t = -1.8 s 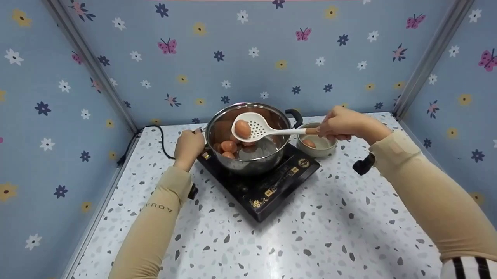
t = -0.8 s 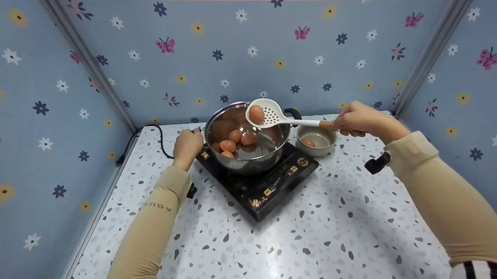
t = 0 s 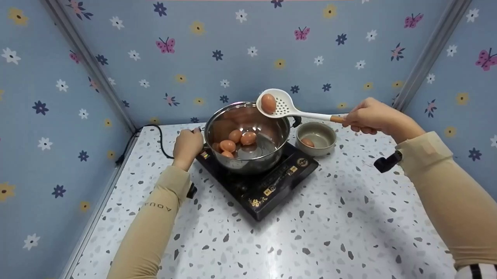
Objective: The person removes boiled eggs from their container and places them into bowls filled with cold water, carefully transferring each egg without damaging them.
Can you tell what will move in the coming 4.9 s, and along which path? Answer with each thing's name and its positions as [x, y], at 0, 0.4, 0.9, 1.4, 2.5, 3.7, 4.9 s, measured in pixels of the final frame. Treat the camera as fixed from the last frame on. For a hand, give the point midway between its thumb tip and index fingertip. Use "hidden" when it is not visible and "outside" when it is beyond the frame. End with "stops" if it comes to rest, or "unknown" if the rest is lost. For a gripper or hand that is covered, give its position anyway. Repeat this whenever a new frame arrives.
white slotted spoon with wooden handle: [297, 113] [305, 110] [320, 108] [333, 109] [341, 125] [342, 141] [342, 137]
brown egg: [268, 103] [287, 99] [304, 97] [319, 99] [329, 117] [327, 134] [312, 132]
right hand: [336, 120] [344, 119] [357, 118] [367, 120] [374, 136] [374, 149] [370, 143]

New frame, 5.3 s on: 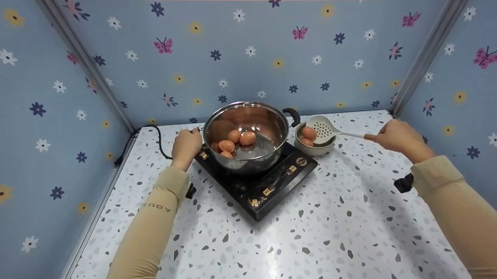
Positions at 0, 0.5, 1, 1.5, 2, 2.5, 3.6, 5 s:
white slotted spoon with wooden handle: [339, 132] [340, 132] [342, 127] [342, 119] [343, 106] [339, 98] [311, 98] [282, 115]
right hand: [365, 139] [367, 138] [368, 135] [367, 130] [371, 123] [368, 118] [346, 117] [317, 123]

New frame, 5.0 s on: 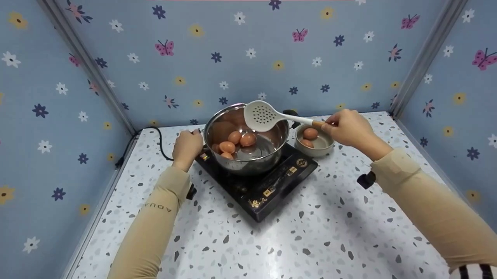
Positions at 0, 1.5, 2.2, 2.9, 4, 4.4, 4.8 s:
white slotted spoon with wooden handle: [282, 116] [280, 120] [274, 129] [264, 138] [264, 144] [258, 148] [258, 145]
brown egg: [248, 140] [248, 140] [244, 149] [240, 156] hidden hidden hidden
right hand: [317, 124] [309, 121] [305, 127] [298, 133] [295, 132] [292, 137] [291, 138]

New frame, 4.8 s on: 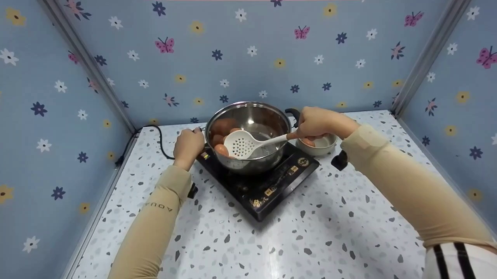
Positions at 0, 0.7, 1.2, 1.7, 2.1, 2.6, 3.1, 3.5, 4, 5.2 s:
white slotted spoon with wooden handle: [259, 144] [255, 143] [258, 138] [260, 134] [263, 131] [269, 127] [278, 125] [283, 122] [292, 119] [318, 107]
brown egg: [221, 150] [228, 148] [230, 140] [233, 134] [237, 131] [244, 126] [252, 123] [258, 120] [266, 115] [292, 102]
brown egg: hidden hidden [260, 152] [273, 144] [272, 144] [268, 145] [254, 147] [236, 150] stops
right hand: [293, 137] [285, 139] [293, 136] [297, 135] [299, 135] [309, 133] [317, 132] [322, 130] [331, 126] [355, 118]

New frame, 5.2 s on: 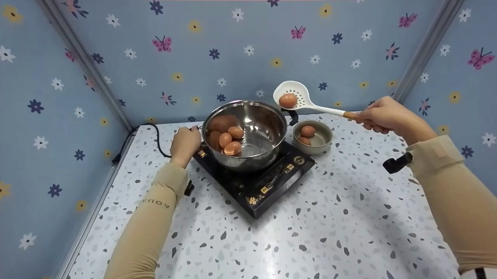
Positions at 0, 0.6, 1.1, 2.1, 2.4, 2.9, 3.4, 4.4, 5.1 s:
white slotted spoon with wooden handle: [313, 106] [324, 105] [333, 111] [338, 128] [336, 132] [334, 137] [333, 133] [332, 129] [337, 132]
brown egg: [288, 101] [299, 99] [308, 103] [312, 120] [312, 126] [310, 132] [309, 131] [310, 133] [312, 143]
right hand: [349, 117] [359, 117] [365, 122] [367, 138] [364, 144] [360, 148] [357, 145] [354, 141] [364, 140]

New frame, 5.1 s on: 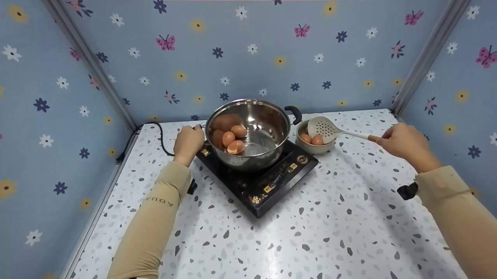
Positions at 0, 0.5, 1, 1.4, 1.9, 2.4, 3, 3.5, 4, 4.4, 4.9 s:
white slotted spoon with wooden handle: [341, 131] [340, 117] [337, 102] [326, 96] [313, 94] [299, 104] [288, 116] [279, 121] [275, 124] [271, 126] [267, 132]
right hand: [368, 140] [370, 132] [369, 122] [360, 116] [348, 113] [336, 116] [324, 123] [315, 124] [306, 124] [303, 128] [296, 133]

